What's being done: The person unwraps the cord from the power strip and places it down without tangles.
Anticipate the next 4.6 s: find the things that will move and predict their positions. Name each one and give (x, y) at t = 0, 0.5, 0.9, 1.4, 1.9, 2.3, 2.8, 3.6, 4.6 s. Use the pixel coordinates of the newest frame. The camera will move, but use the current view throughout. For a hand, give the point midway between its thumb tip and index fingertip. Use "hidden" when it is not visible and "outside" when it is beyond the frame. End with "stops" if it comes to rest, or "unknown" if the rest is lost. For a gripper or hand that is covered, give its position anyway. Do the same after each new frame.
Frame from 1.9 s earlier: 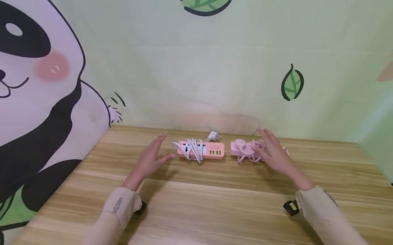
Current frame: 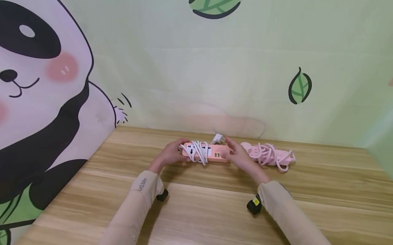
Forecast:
peach power strip with white cord: (206, 152) (205, 152) (204, 152) (203, 152) (203, 149) (204, 146) (204, 144) (203, 142) (198, 145)
right hand: (219, 143) (217, 147) (219, 145) (219, 144) (219, 147) (209, 153) (198, 160) (196, 159) (205, 146)

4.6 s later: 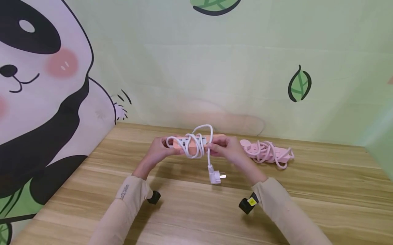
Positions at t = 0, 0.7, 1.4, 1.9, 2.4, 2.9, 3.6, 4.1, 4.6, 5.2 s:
left hand: (181, 144) (175, 144) (173, 142) (173, 140) (176, 139) (180, 139) (182, 141) (182, 141) (182, 143) (180, 145)
right hand: (205, 143) (216, 138) (219, 139) (221, 142) (223, 147) (229, 150) (230, 153) (231, 148) (235, 137) (236, 128)

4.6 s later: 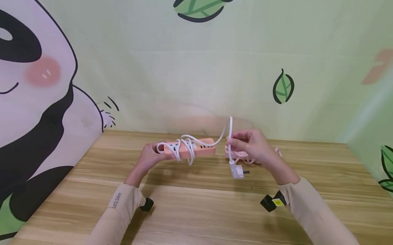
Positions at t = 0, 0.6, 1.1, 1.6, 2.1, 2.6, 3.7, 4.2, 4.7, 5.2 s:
peach power strip with white cord: (189, 149) (188, 152) (183, 151) (176, 147) (175, 145) (176, 143) (179, 144) (179, 144) (181, 143) (183, 143)
left hand: (173, 148) (170, 150) (164, 150) (158, 148) (157, 146) (158, 145) (161, 146) (161, 146) (163, 145) (165, 145)
right hand: (224, 139) (225, 131) (225, 133) (225, 145) (230, 158) (237, 165) (229, 155) (216, 154) (201, 156) (185, 158)

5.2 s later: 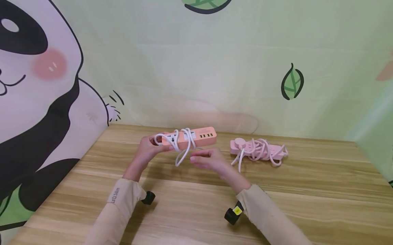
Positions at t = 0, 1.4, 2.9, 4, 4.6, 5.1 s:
peach power strip with white cord: (189, 138) (188, 137) (183, 139) (179, 139) stops
left hand: (170, 140) (171, 140) (165, 140) (161, 140) stops
right hand: (190, 153) (188, 146) (203, 135) (209, 141) (210, 154) (212, 160)

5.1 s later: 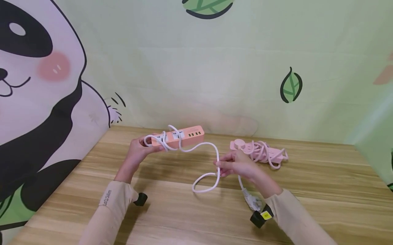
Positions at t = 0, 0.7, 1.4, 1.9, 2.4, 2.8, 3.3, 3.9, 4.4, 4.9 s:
right hand: (212, 161) (216, 155) (215, 144) (217, 137) (219, 145) (222, 155) (227, 163) (236, 161) (229, 146) (208, 143)

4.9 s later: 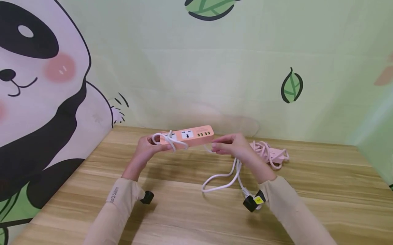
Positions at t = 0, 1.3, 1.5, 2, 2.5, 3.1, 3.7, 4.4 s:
peach power strip with white cord: (187, 137) (191, 137) (191, 137) (189, 139) (186, 145) (184, 148) (181, 149) (183, 143)
right hand: (209, 142) (188, 147) (187, 148) (192, 143) (201, 137) (207, 134) (211, 136) (213, 147)

